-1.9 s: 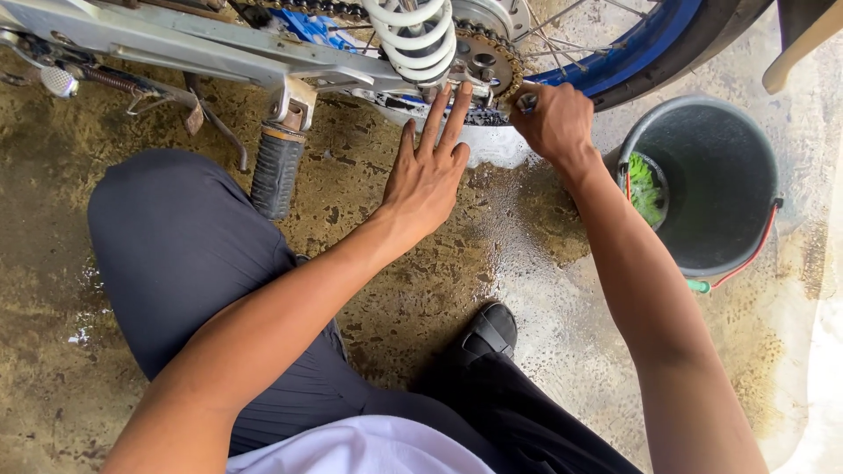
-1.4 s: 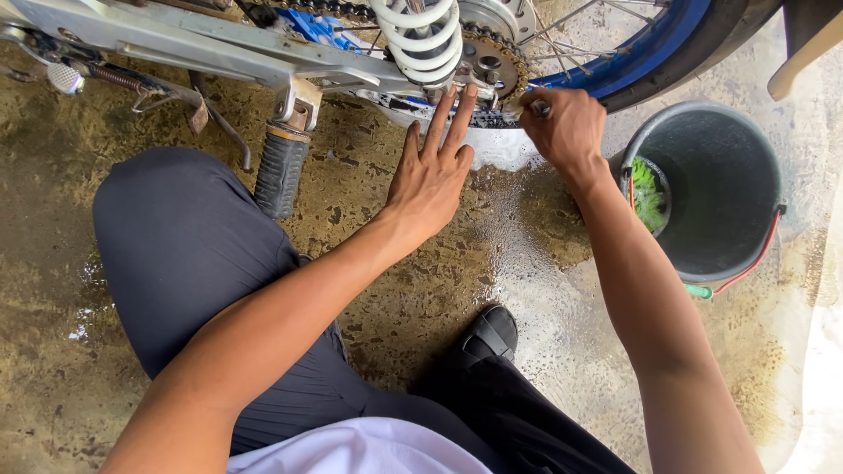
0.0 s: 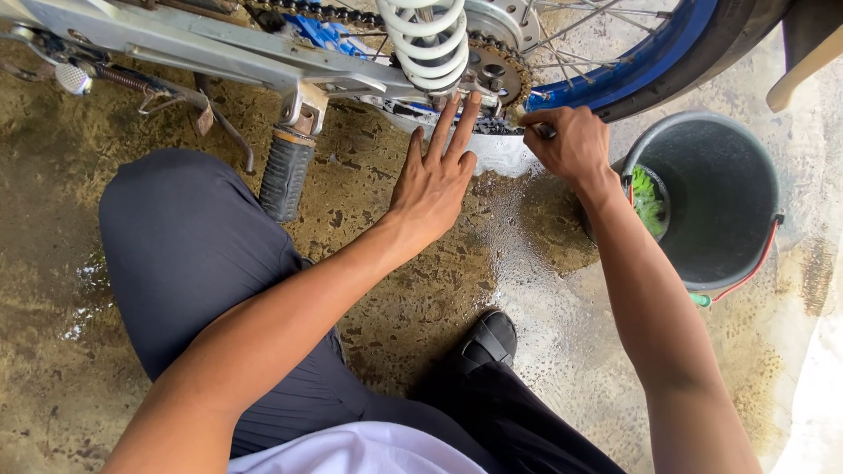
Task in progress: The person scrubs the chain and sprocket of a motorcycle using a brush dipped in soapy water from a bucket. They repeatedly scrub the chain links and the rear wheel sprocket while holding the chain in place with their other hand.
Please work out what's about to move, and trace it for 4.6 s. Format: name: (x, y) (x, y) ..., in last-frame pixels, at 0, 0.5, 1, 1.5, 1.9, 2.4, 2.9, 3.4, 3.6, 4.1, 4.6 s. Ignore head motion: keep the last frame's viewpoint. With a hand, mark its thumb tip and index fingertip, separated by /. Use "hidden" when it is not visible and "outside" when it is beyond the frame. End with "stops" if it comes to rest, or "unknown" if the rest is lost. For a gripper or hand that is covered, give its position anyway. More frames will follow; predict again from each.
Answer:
right hand: (528, 130)/(520, 124) (531, 139)/(521, 129) (531, 133)/(516, 122) (534, 132)/(525, 120) (536, 141)/(524, 131) (532, 137)/(530, 121) (542, 117)/(544, 116) (531, 116)/(529, 111) (532, 114)/(530, 112) (536, 121)/(527, 113) (539, 120)/(531, 115)

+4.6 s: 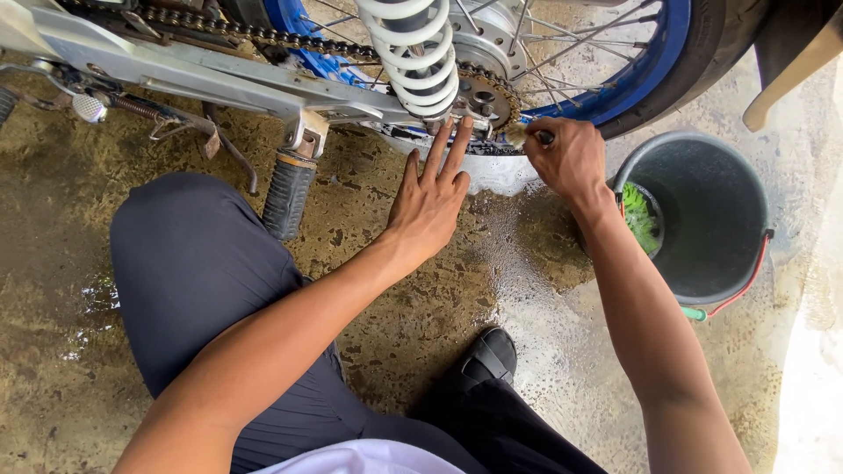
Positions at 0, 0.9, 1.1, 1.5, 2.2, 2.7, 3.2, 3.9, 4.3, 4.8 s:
small black-handled paintbrush: (532, 136) (525, 141) (528, 136) (529, 140) (527, 141) (525, 147) (507, 144) (507, 139) (503, 147) (509, 146)
right hand: (531, 137)/(524, 133) (524, 141)/(512, 134) (527, 139)/(517, 129) (529, 145)/(521, 139) (522, 145)/(514, 134) (521, 150)/(512, 135) (501, 146)/(495, 138) (502, 144)/(504, 140) (496, 151)/(497, 144) (503, 150)/(503, 143)

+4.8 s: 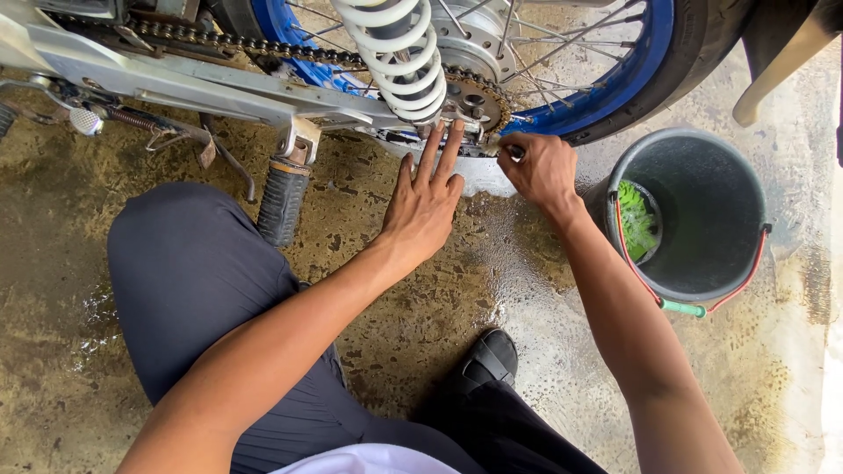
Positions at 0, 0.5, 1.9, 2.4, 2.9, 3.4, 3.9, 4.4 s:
small black-handled paintbrush: (504, 147) (513, 146) (524, 148) (530, 154) (526, 144) stops
right hand: (499, 152)/(498, 145) (513, 145)/(507, 137) (529, 155)/(522, 148) (533, 159)/(525, 154) (531, 151)/(524, 143) (531, 153)/(526, 144) (530, 153)/(526, 142) (529, 149)/(519, 142)

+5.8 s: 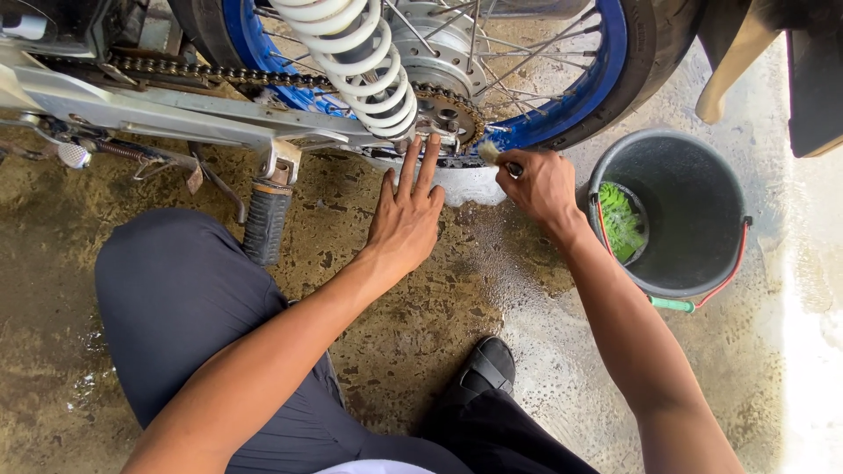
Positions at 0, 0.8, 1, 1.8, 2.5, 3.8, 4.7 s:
small black-handled paintbrush: (502, 161) (566, 151) (639, 169) (604, 240) (621, 176) (512, 160) (508, 149)
left hand: (417, 209)/(429, 200) (465, 243)/(484, 210) (505, 275)/(537, 245) (561, 307)/(586, 269) (496, 253)/(512, 205) (449, 245)/(455, 201) (433, 225)/(448, 179)
right hand: (505, 166)/(498, 163) (567, 165)/(568, 148) (634, 174)/(636, 160) (597, 244)/(608, 245) (621, 175)/(619, 162) (514, 171)/(510, 163) (509, 157)/(500, 147)

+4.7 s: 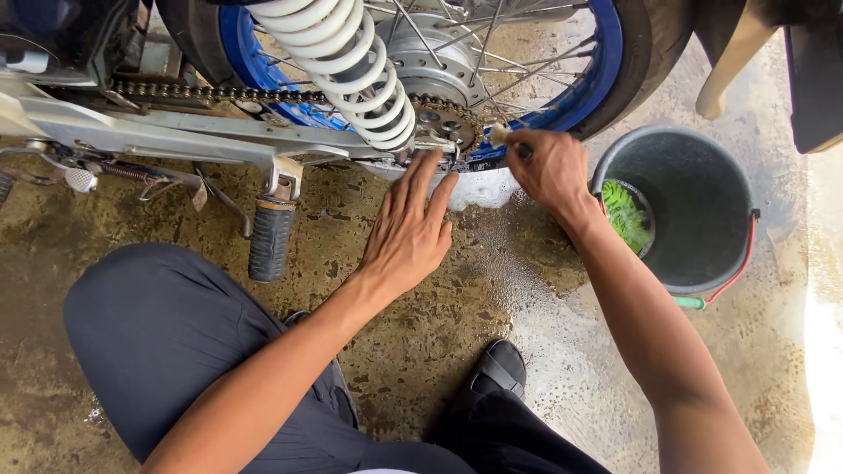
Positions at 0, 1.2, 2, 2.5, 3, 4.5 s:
small black-handled paintbrush: (511, 142) (505, 154) (508, 149) (505, 156) (506, 163) (489, 156)
left hand: (439, 220)/(452, 174) (404, 217)/(432, 186) (412, 219)/(431, 187) stops
right hand: (513, 150)/(503, 141) (512, 161)/(506, 157) (508, 156)/(500, 152) (511, 165)/(503, 159) (509, 170)/(505, 162) (491, 164)/(479, 155)

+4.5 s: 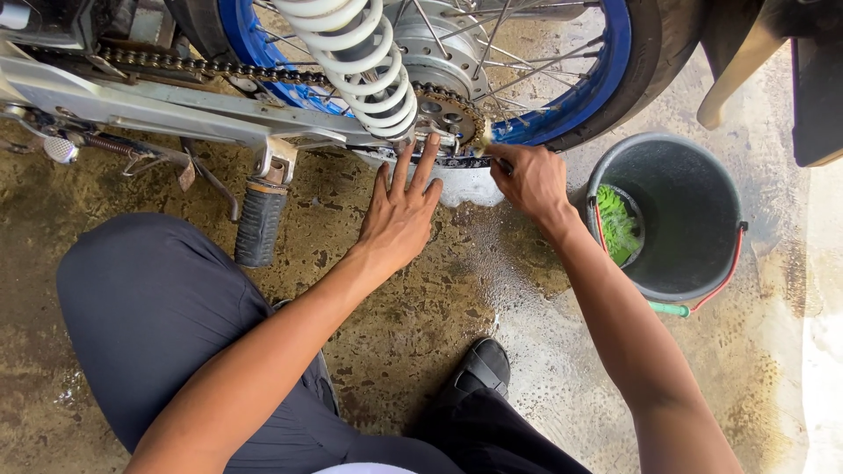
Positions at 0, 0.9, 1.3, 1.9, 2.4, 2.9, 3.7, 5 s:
small black-handled paintbrush: (494, 154) (502, 156) (495, 153) (486, 156) (479, 156) (486, 155) (494, 162) (479, 169)
right hand: (496, 161)/(484, 153) (502, 161)/(492, 154) (492, 158)/(486, 150) (482, 159)/(479, 155) (475, 158)/(471, 153) (482, 155)/(476, 145) (496, 164)/(486, 152) (477, 177)/(470, 169)

